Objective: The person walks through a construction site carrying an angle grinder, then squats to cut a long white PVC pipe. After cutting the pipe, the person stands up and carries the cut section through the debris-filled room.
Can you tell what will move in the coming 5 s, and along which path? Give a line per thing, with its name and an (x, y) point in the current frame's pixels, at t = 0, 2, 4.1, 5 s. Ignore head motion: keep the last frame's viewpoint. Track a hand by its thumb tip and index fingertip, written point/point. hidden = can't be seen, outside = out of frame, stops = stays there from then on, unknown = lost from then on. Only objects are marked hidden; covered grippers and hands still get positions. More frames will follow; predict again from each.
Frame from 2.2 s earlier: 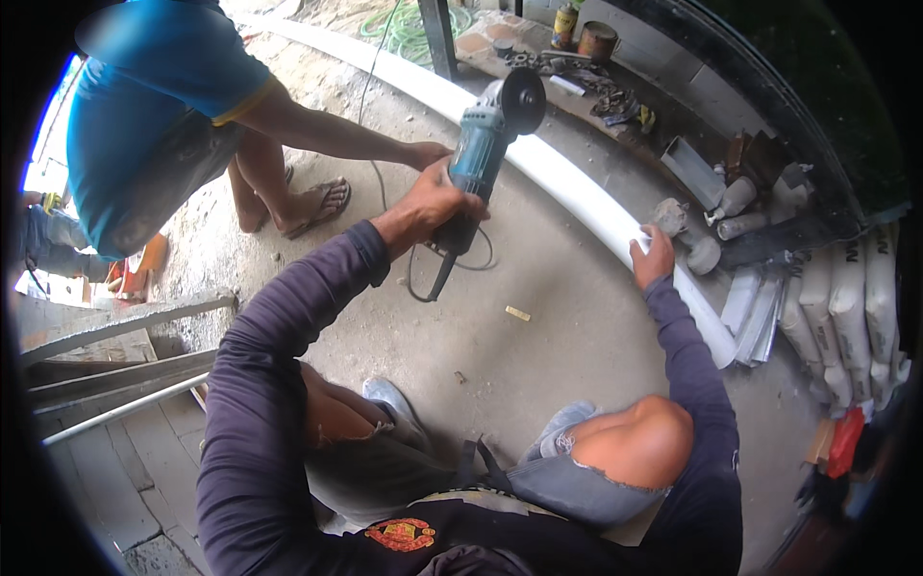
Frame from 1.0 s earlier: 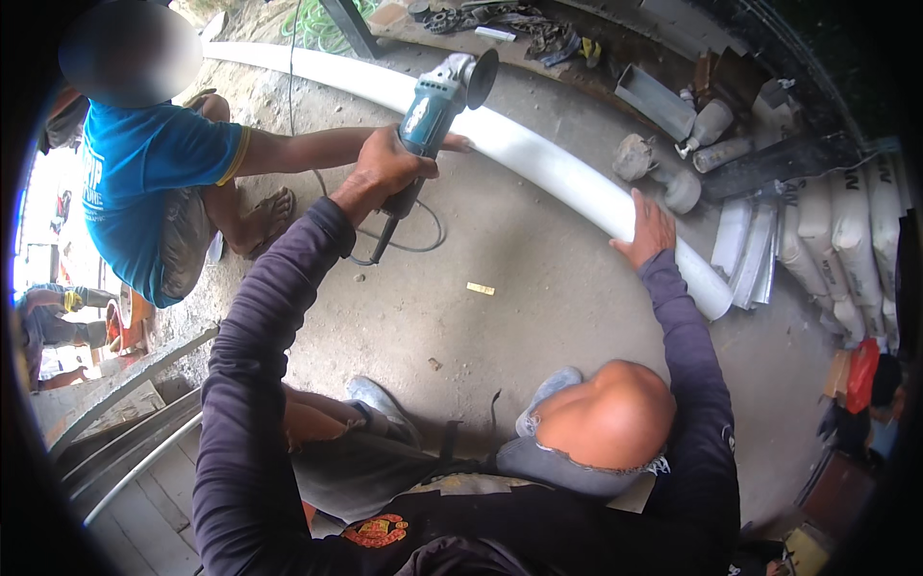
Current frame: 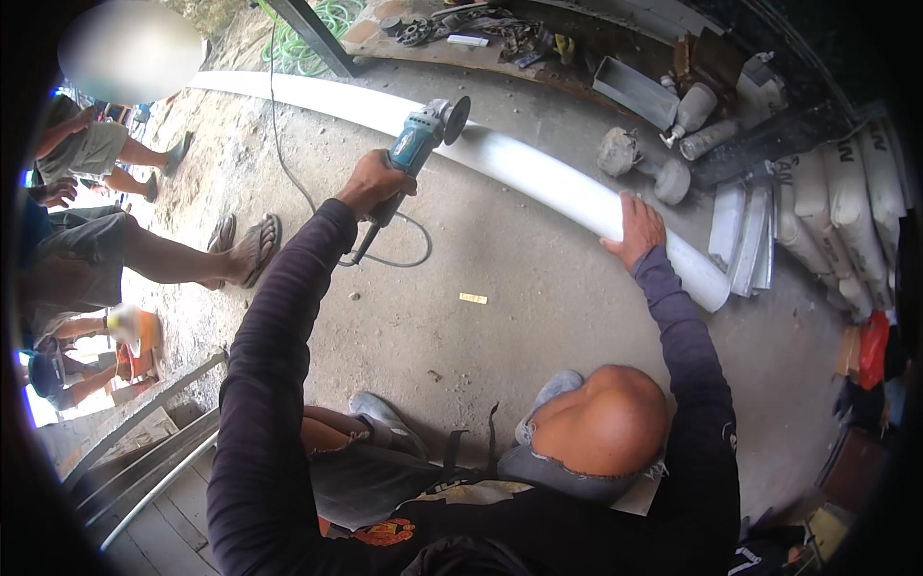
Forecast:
long white PVC pipe: (493, 153) (490, 151) (479, 140) (487, 140)

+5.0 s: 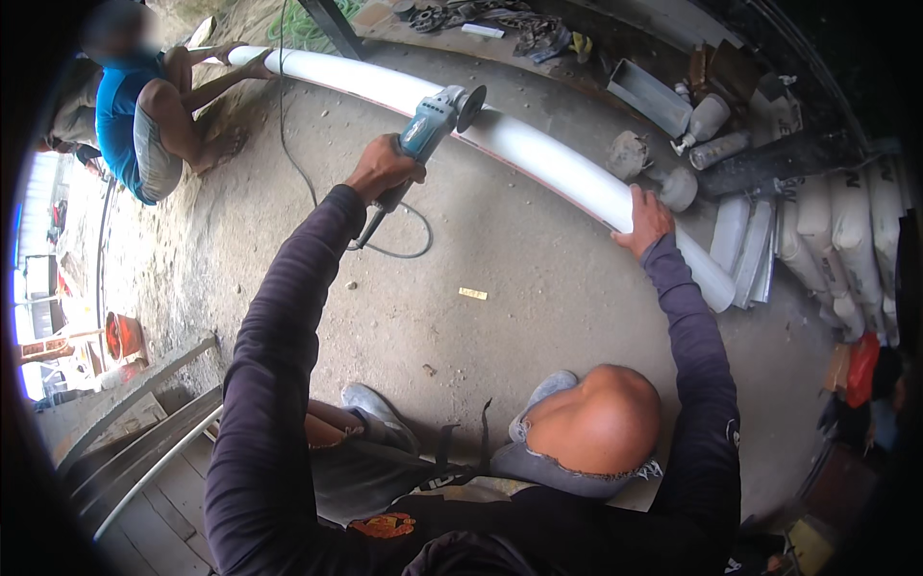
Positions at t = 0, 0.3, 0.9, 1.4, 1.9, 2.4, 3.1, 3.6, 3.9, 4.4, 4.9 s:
left hand: (420, 174)/(407, 157) (421, 176)/(408, 158) (421, 179)/(408, 163) (409, 194)/(398, 173) (416, 186)/(403, 165) (417, 178)/(403, 157) (418, 180)/(404, 159) (420, 171)/(407, 151) (419, 173)/(405, 153) (421, 176)/(407, 156) (419, 181)/(406, 162)

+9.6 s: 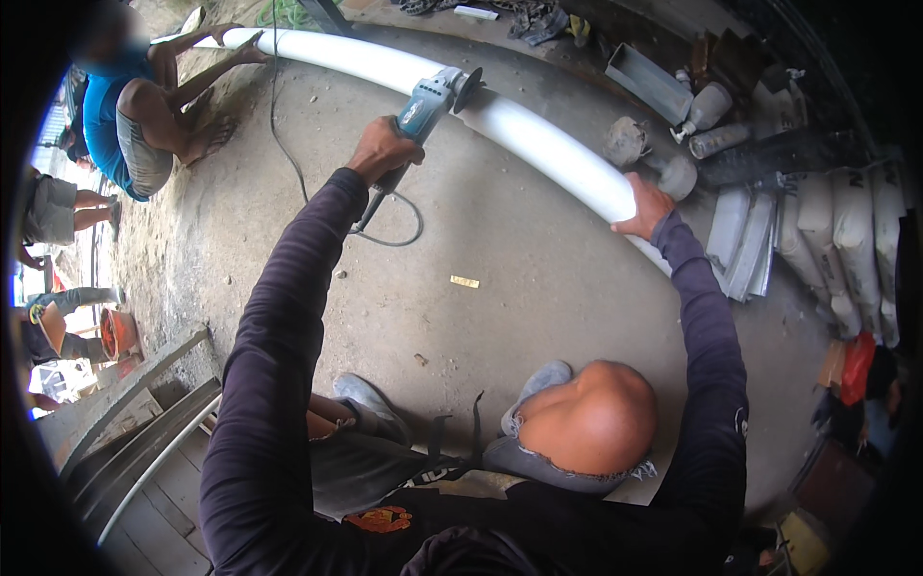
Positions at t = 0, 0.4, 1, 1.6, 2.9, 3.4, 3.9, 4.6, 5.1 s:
teal angle grinder: (420, 118) (419, 122) (419, 124) (419, 128) (331, 180) (329, 164) (236, 166) (128, 204) (87, 282)
long white PVC pipe: (490, 115) (487, 113) (345, 64) stops
short white PVC pipe section: hidden hidden (580, 186) (593, 224) (525, 245) (525, 245) (590, 244) (608, 251) (602, 304)
left hand: (418, 155)/(404, 140) (415, 162)/(401, 146) (419, 167)/(404, 151) (419, 170)/(402, 153) (332, 191)/(367, 157) (341, 196)/(373, 158) (231, 197)/(273, 140) (122, 252)/(169, 155) (102, 326)/(113, 242)
right hand: (617, 227)/(628, 179) (613, 232)/(627, 180) (607, 240)/(626, 188) (605, 249)/(604, 224) (390, 266)/(377, 203) (452, 248)/(441, 182) (600, 295)/(629, 254) (625, 277)/(648, 237) (652, 300)/(671, 271)

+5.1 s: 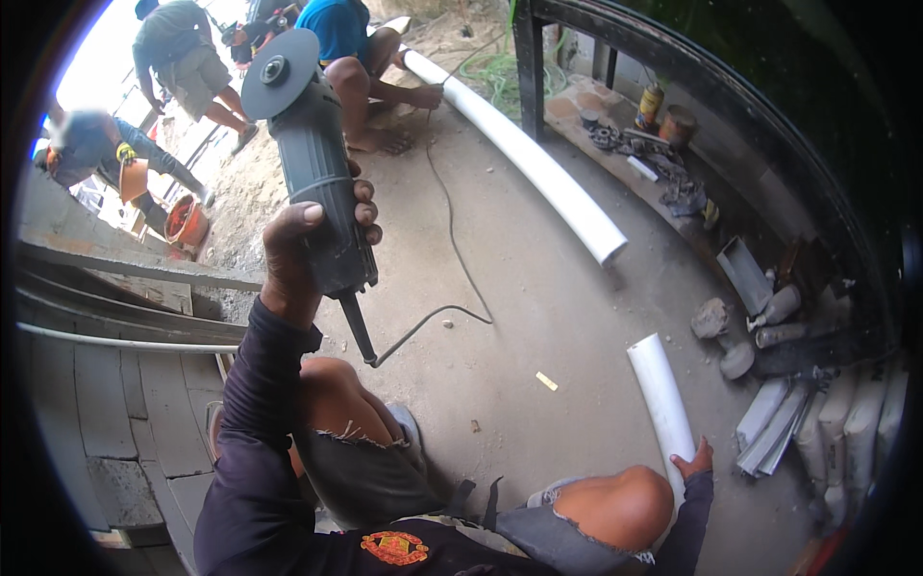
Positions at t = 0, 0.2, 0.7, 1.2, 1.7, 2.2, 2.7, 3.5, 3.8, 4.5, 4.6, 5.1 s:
teal angle grinder: (313, 166) (299, 198) (310, 184) (319, 192) (326, 196) (327, 196) (334, 202) (353, 209) (344, 210) (371, 208) (385, 204) (388, 203)
long white PVC pipe: (528, 158) (528, 158) (574, 172) (570, 175) (574, 184) (606, 209) (624, 262) (651, 347) (651, 347) (514, 201) (519, 195) (500, 179)
short white PVC pipe section: (669, 420) (655, 407) stops
left hand: (309, 211)/(355, 162) (302, 247)/(342, 191) (306, 226)/(346, 179) (320, 234)/(359, 193) (326, 233)/(362, 197) (320, 231)/(359, 201) (321, 231)/(363, 197) (334, 229)/(383, 200) (329, 237)/(376, 208) (376, 253)/(408, 229) (391, 251)/(421, 227) (394, 253)/(426, 236)
right hand: (678, 456)/(703, 436) (698, 407)/(704, 405) (690, 329)/(716, 320) (654, 321)/(684, 281) (662, 324)/(691, 288) (702, 363)/(733, 329) (707, 431)/(740, 399) outside/(525, 542) (668, 447)/(659, 362) (602, 392)/(634, 350) (603, 392)/(638, 355) (594, 384)/(630, 347)

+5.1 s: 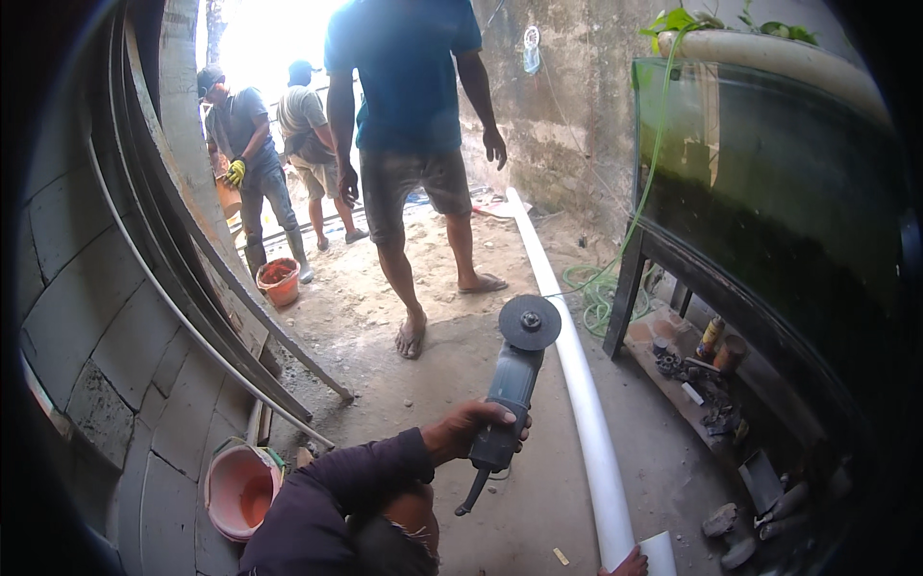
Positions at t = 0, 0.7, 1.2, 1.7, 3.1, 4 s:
long white PVC pipe: (580, 386) (590, 434) (590, 445) (634, 492) (621, 506) (609, 509)
short white PVC pipe section: (659, 557) (659, 557) (659, 557) outside outside outside
left hand: (507, 420)/(527, 415) (516, 420)/(534, 416) (512, 416)/(527, 415) (508, 402)/(529, 417) (527, 419)/(532, 413) (516, 472)/(520, 467)
right hand: (599, 567)/(642, 541) (608, 570)/(639, 549) outside/(639, 561) outside outside/(652, 569) (640, 569)/(672, 544)

